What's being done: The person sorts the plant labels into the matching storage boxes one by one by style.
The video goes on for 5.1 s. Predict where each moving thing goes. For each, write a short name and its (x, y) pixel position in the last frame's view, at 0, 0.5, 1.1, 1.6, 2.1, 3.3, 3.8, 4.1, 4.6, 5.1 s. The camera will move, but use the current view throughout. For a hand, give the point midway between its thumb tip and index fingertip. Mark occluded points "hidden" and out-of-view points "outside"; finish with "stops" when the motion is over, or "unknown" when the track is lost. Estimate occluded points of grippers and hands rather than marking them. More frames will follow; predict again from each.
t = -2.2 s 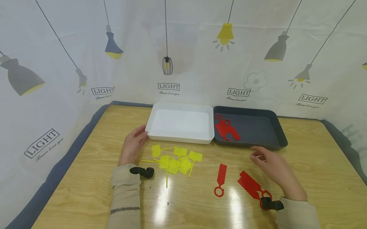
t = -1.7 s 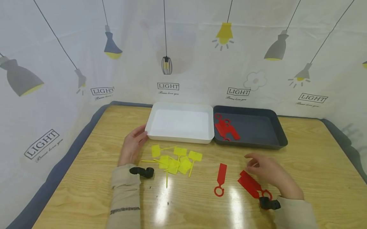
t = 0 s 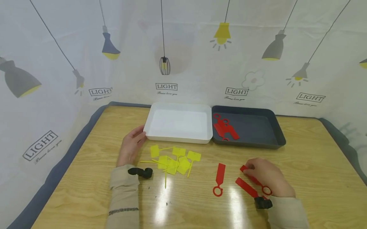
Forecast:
red ring-top plant label: (255, 180) (258, 176) (259, 174) (258, 171) (257, 169) (249, 161) (244, 157) (243, 156) (244, 152) (243, 144)
right hand: (242, 171) (244, 164) (247, 161) (249, 157) (251, 153) (248, 151) (249, 153) (249, 154) (249, 150) (247, 148)

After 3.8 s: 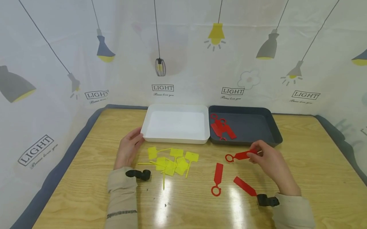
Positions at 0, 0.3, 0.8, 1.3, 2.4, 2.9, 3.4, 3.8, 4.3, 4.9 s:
red ring-top plant label: (241, 156) (240, 155) (241, 151) (239, 143) (239, 126) (235, 121) (230, 121) stops
right hand: (246, 151) (246, 153) (245, 149) (244, 147) (237, 131) (234, 124) (232, 124) stops

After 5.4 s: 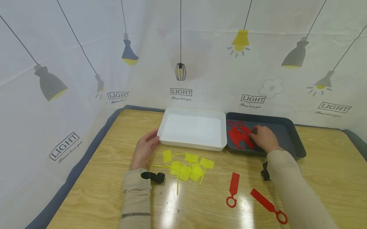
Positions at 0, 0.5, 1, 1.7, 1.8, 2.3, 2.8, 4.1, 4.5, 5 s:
red ring-top plant label: (268, 205) (268, 205) (268, 205) (268, 205) (268, 205) (268, 205) (268, 205) (264, 201) (262, 199) (264, 191)
right hand: (249, 131) (250, 127) (251, 134) (260, 152) (259, 154) (254, 168) (253, 182) (253, 191) (248, 187) (252, 177)

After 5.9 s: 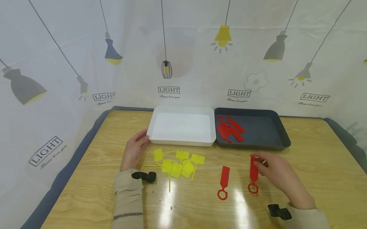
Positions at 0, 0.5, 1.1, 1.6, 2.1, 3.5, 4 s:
red ring-top plant label: (254, 174) (250, 170) (248, 172) (249, 170) (251, 158) (270, 136) (262, 137)
right hand: (248, 157) (251, 158) (252, 165) (254, 165) (259, 157) (275, 137) (266, 136)

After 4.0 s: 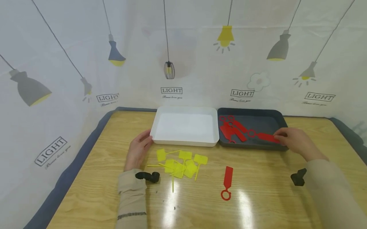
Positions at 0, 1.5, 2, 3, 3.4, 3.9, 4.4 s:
right hand: (270, 136) (263, 140) (263, 141) (260, 130) (254, 130) (246, 140) (245, 145)

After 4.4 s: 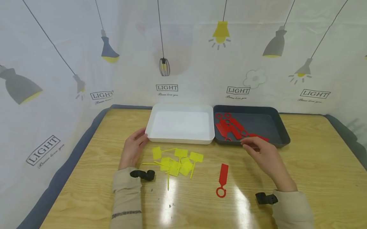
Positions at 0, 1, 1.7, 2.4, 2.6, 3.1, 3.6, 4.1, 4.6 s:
red ring-top plant label: (223, 179) (223, 179) (223, 179) (225, 180) (225, 180) (223, 175) (222, 174) (220, 169) (221, 161)
right hand: (240, 143) (226, 162) (224, 166) (225, 169) (225, 170) (226, 171) (226, 171) (223, 168) (223, 161)

